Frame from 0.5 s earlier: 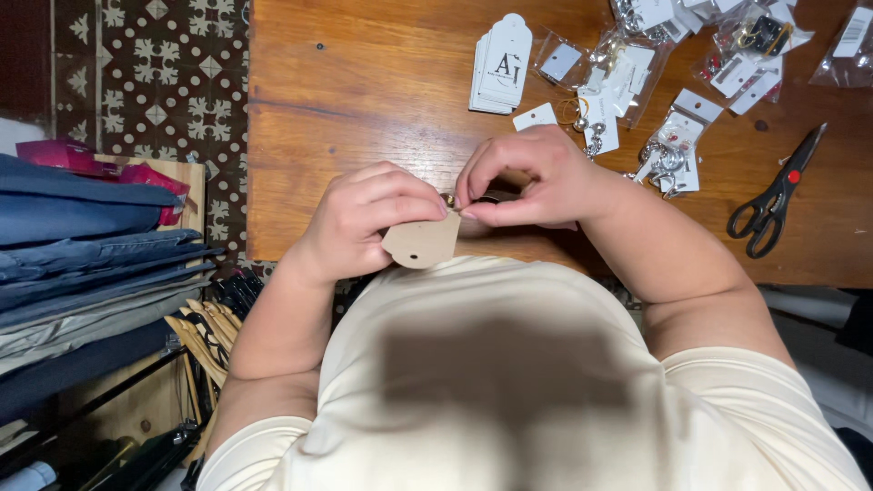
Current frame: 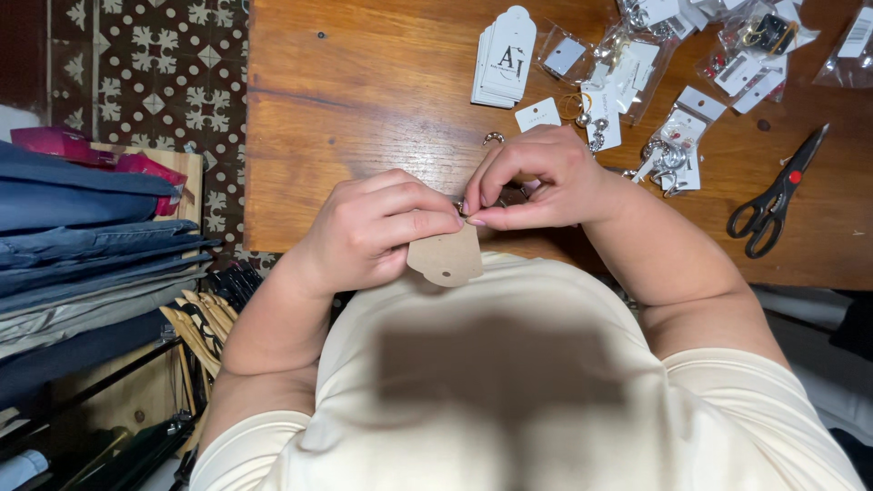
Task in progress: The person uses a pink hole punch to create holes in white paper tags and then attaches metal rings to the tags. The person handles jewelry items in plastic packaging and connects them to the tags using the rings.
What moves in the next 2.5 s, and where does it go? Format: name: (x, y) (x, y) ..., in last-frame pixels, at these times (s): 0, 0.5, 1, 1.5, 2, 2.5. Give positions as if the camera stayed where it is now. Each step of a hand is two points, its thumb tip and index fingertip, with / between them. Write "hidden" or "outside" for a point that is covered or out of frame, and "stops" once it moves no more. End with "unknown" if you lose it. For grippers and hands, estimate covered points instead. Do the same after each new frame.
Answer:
white logo tag with brown back: (445, 254) (455, 268) (463, 271) (429, 190) (433, 164) (431, 138)
gold hoop earring: (461, 207) (463, 215) (460, 217) (458, 225) (462, 219) (464, 187)
left hand: (418, 208)/(464, 232) (408, 227)/(468, 236) (413, 230)/(465, 241) (452, 239)/(445, 204) (466, 232)/(452, 188) (454, 170)/(447, 164)
right hand: (465, 219)/(484, 212) (468, 224)/(496, 230) (464, 231)/(490, 229) (468, 218)/(481, 200) (467, 207)/(486, 186) (464, 168)/(472, 141)

